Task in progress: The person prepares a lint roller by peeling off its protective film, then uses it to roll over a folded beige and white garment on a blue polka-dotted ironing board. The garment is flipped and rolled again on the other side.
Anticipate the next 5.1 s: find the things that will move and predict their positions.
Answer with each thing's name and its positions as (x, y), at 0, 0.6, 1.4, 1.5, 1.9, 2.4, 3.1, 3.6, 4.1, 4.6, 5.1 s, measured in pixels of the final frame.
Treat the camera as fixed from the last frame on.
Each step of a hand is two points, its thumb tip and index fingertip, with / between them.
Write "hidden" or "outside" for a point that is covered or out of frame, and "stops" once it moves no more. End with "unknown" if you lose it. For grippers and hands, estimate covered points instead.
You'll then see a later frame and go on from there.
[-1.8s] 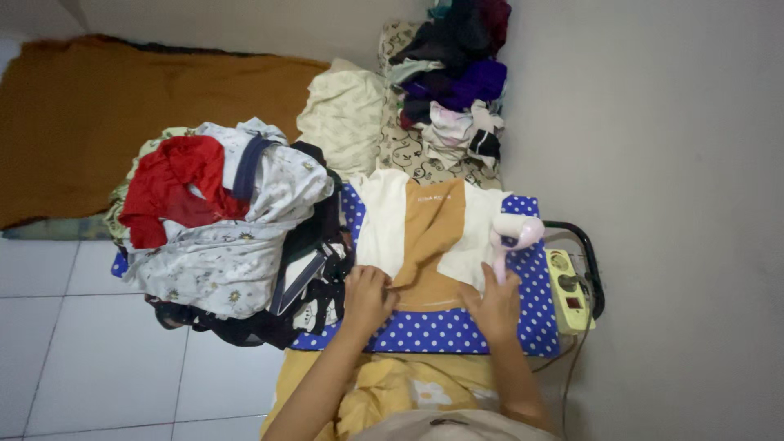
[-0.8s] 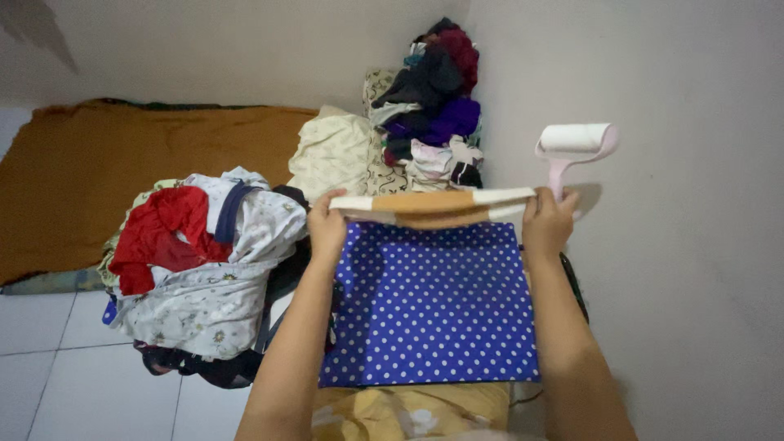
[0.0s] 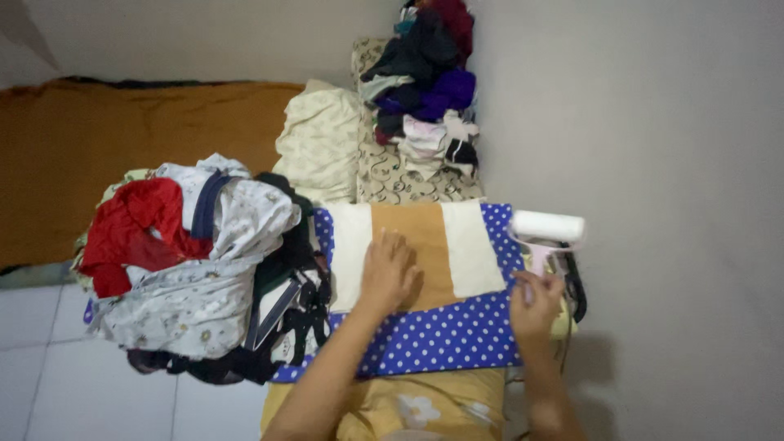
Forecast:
pink lint roller: (546, 233) (403, 225) (526, 297) (523, 278) (395, 223) (405, 260) (464, 321) (369, 220) (393, 280) (419, 342) (434, 220)
left hand: (418, 269)/(409, 244) (414, 281)/(365, 236) (420, 289)/(368, 233) (421, 290)/(367, 237) (377, 275)/(363, 253) (392, 304)/(346, 249) (394, 303)/(339, 252) (358, 278)/(335, 255) (379, 254)/(384, 255) (393, 253)/(385, 239) (435, 285)/(381, 239)
right hand: (518, 287)/(517, 275) (424, 260)/(421, 234) (564, 337)/(556, 305) (563, 324)/(561, 294) (411, 249)/(413, 223) (423, 299)/(420, 274) (514, 353)/(509, 320) (378, 243)/(381, 218) (394, 321)/(395, 294) (453, 361)/(443, 336) (458, 250)/(461, 225)

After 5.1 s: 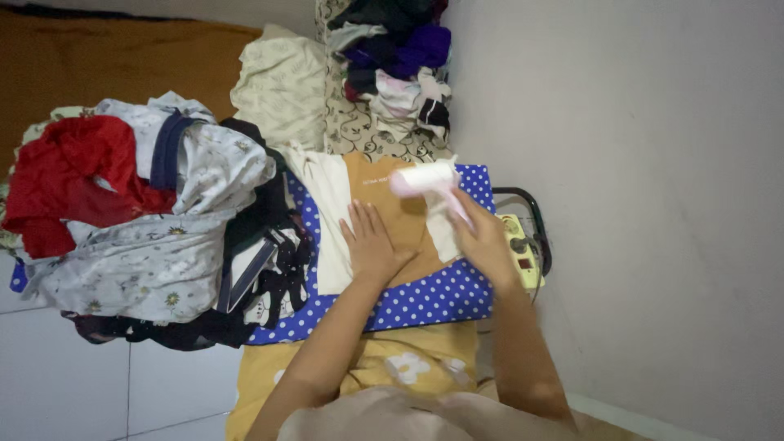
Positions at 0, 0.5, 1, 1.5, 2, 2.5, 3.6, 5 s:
pink lint roller: (428, 183) (404, 213) (459, 273) (470, 201) (437, 180) (449, 221) (410, 171) (416, 232)
left hand: (420, 251)/(366, 203) (376, 216)/(356, 198) (433, 223)/(419, 191) (446, 243)/(427, 205) (411, 218)/(391, 197) (419, 195)/(414, 168) (390, 241)/(371, 213) (401, 192)/(395, 185)
right hand: (451, 214)/(454, 189) (422, 255)/(420, 229) (493, 300)/(489, 278) (490, 233)/(493, 211) (446, 216)/(449, 193) (459, 260)/(463, 237) (426, 204)/(430, 180) (429, 270)/(429, 245)

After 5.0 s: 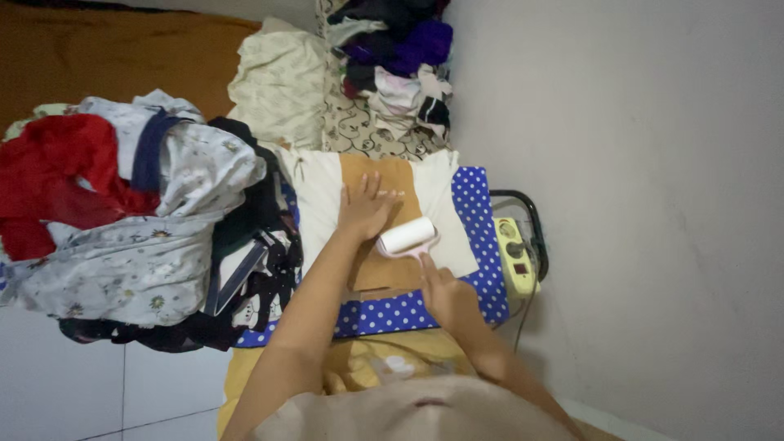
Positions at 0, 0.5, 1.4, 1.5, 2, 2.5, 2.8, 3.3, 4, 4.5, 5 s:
pink lint roller: (409, 240) (460, 309) (349, 216) (352, 226) (409, 268) (538, 218) (529, 235) (498, 196) (465, 156) (662, 64) (665, 60)
beige and white shirt: (380, 222) (382, 228) (377, 236) (377, 235) (380, 238) (380, 238) (377, 231) (400, 170) (377, 201) (402, 156) (406, 104)
left hand: (394, 198)/(389, 190) (410, 269)/(389, 218) (311, 222)/(320, 214) (329, 195)/(335, 199) (348, 240)/(338, 222) (437, 283)/(458, 252) (451, 222)/(459, 210) (346, 151)/(352, 135) (342, 140)/(328, 134) (267, 114)/(254, 112) (300, 129)/(299, 102)
right hand: (423, 279)/(422, 253) (490, 329)/(486, 306) (354, 262)/(359, 230) (352, 272)/(356, 240) (445, 310)/(443, 281) (487, 258)/(501, 237) (439, 267)/(477, 240) (429, 230)/(437, 223) (390, 227)/(413, 202) (532, 142)/(537, 126) (544, 139)/(547, 115)

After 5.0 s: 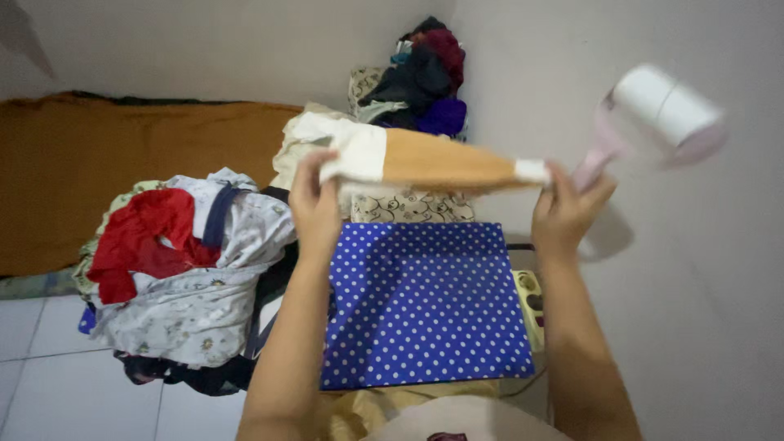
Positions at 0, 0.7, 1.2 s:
pink lint roller: (655, 120) (435, 232) (402, 244)
beige and white shirt: (423, 159) (397, 270) (404, 264)
left hand: (333, 181)/(333, 159) (367, 264)/(363, 250) (364, 259)/(353, 231)
right hand: (551, 188)/(551, 167) (437, 278)/(443, 249) (410, 280)/(416, 257)

